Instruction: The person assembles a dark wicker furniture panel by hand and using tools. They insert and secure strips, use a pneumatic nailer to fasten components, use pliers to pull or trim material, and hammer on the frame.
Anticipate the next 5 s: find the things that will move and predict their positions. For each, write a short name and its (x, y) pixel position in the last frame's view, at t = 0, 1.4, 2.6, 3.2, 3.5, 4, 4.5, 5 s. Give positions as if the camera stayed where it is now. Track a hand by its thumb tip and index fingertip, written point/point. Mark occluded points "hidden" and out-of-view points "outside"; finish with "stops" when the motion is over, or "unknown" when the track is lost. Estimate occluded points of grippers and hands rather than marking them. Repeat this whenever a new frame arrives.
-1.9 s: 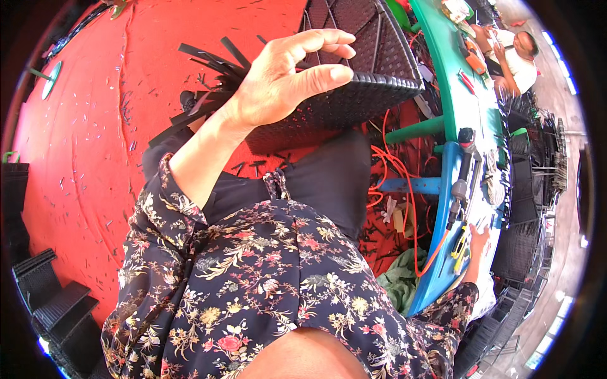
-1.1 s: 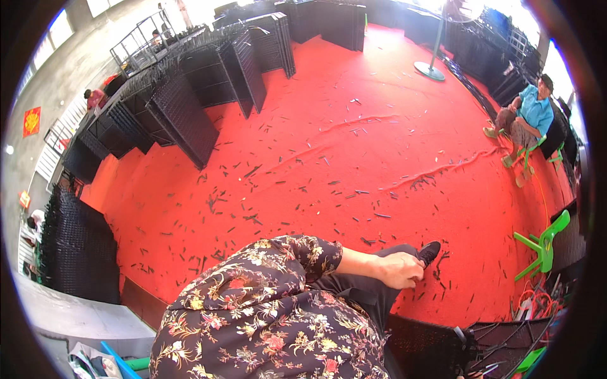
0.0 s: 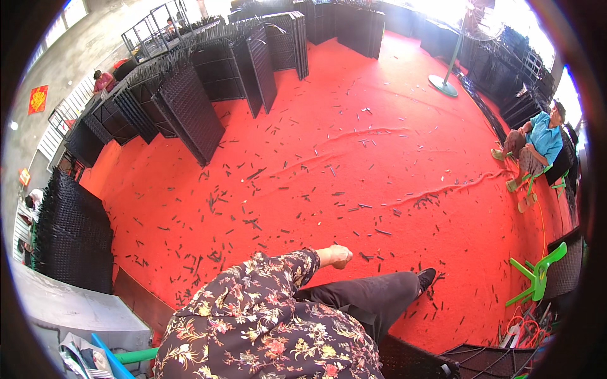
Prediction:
dark wicker furniture panel: (446, 365) outside outside outside outside outside outside outside
left hand: (341, 262)/(340, 264) outside outside/(434, 376) (427, 378)/outside (424, 377)/outside (419, 375)/outside stops
right hand: outside outside (479, 362)/(471, 371) (457, 370)/(457, 370) outside/(441, 370) outside/(437, 371) (430, 378)/(434, 371) (422, 378)/(422, 372)

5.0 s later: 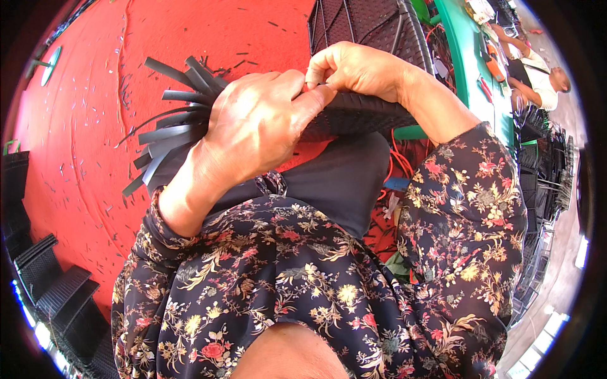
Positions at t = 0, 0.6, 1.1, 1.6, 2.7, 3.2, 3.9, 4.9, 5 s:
dark wicker furniture panel: (356, 97) (353, 57) (343, 60) (347, 93) (366, 74) (339, 62) (333, 46) (347, 61) (353, 57)
gray pneumatic nailer: (476, 183) (476, 183) (476, 183) (476, 183) (476, 183) (478, 164) (260, 132) (374, 150) (388, 149)
left hand: (301, 110)/(327, 89) (301, 103)/(311, 85) (307, 98)/(307, 78) (317, 109)/(303, 94) (332, 61)/(333, 50) (315, 63)/(317, 52) (326, 70)/(332, 56) (338, 75)/(339, 61) (337, 75)/(339, 61)
right hand: (320, 93)/(308, 92) (323, 111)/(331, 86) (336, 78)/(353, 81) (312, 69)/(320, 68) (462, 142)/(485, 148) (467, 174)/(470, 175) (414, 191)/(405, 129) (427, 178)/(414, 132) (434, 179)/(421, 134)

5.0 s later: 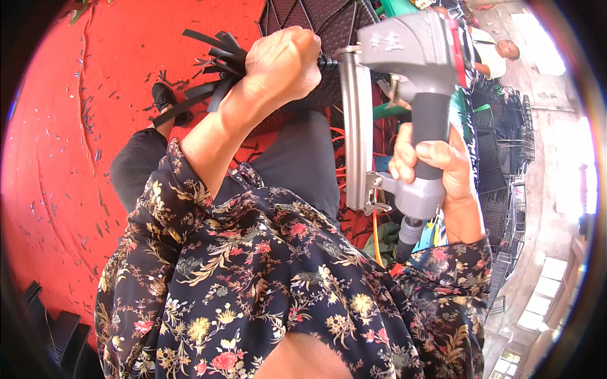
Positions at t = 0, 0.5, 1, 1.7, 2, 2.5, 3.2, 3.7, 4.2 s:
dark wicker furniture panel: (322, 47) (329, 63) (302, 53) (307, 53) (320, 39) (320, 39) (346, 36) (352, 36) (357, 33)
gray pneumatic nailer: (413, 106) (440, 156) (433, 135) (433, 135) (433, 135) (433, 135) (433, 135) (440, 134) (442, 132)
yellow-handled pliers: hidden hidden (437, 235) (477, 189) (370, 59) (347, 49) (448, 229) stops
left hand: (308, 66)/(309, 52) (299, 50)/(285, 36) (240, 25)/(242, 1) (255, 34)/outside (272, 41)/outside (283, 51)/outside (275, 46)/(291, 6) (275, 45)/(293, 7) (279, 49)/(294, 10)
right hand: (421, 147)/(399, 110) (426, 143)/(438, 138) (442, 218)/(463, 208) (470, 188)/(479, 180) (375, 81)/(388, 58) (356, 63)/(365, 46) (441, 216)/(449, 225) (410, 145)/(436, 144) (421, 151)/(435, 141)

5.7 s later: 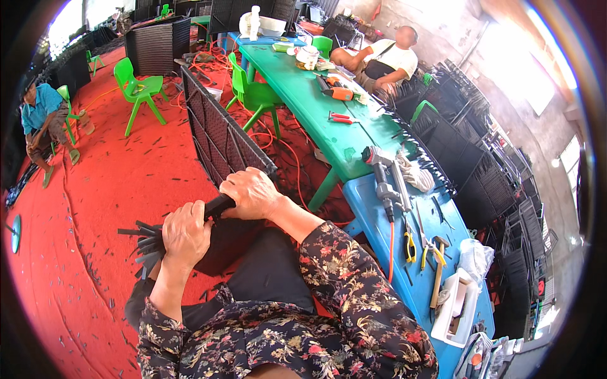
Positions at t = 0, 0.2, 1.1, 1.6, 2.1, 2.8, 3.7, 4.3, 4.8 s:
dark wicker furniture panel: (226, 171) (227, 174) (225, 189) (225, 190) (202, 198) (201, 221) (190, 203) (183, 191) (182, 189)
left hand: (206, 223)/(200, 209) (208, 230)/(202, 216) (202, 259)/(193, 238) (206, 257)/(196, 240) (210, 251)/(201, 231) (242, 301)/(239, 289) (222, 225)/(213, 229) stops
right hand: (226, 215)/(229, 193) (229, 221)/(234, 201) (221, 248)/(219, 227) (221, 246)/(217, 222) (227, 240)/(222, 219) (210, 227)/(202, 215) (209, 216)/(214, 218) (206, 215)/(209, 219) (207, 221)/(210, 222)

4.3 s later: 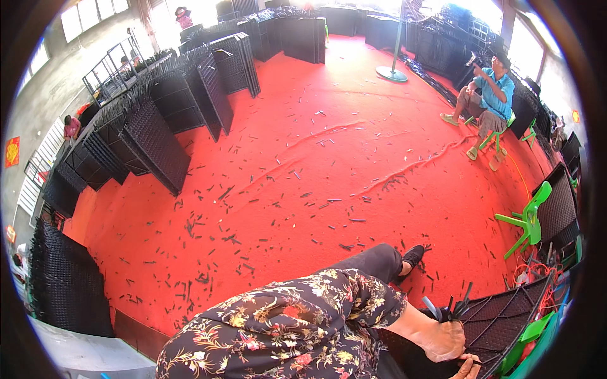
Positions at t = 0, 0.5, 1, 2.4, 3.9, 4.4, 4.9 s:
dark wicker furniture panel: (488, 330) (490, 329) (489, 329) (472, 338) (464, 360) (458, 360) (453, 355)
left hand: (446, 357)/(447, 348) (447, 358)/(445, 351) (448, 362)/(447, 352) (455, 344)/(460, 332) (455, 344)/(469, 347) (447, 345)/(462, 350) (443, 336)/(456, 344)
right hand: (473, 356)/(466, 355) (469, 357)/(464, 356) (482, 353)/(466, 359) (502, 331)/(493, 336) (471, 340)/(473, 323) (462, 341)/(460, 337) (464, 328)/(462, 323)

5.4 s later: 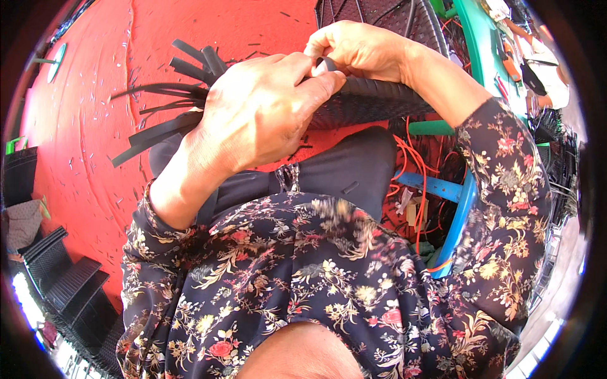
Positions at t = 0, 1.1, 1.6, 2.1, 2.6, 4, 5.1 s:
dark wicker furniture panel: (370, 83) (356, 51) (399, 44) (404, 44) stops
left hand: (307, 98)/(334, 75) (313, 68)/(320, 57) (310, 70)/(316, 58) (304, 69)/(314, 56) (308, 68)/(308, 58) (311, 69)/(306, 61) (313, 66)/(302, 63)
right hand: (320, 77)/(309, 70) (323, 73)/(333, 54) (325, 74)/(337, 64) (323, 72)/(334, 64) (326, 69)/(338, 63) stops

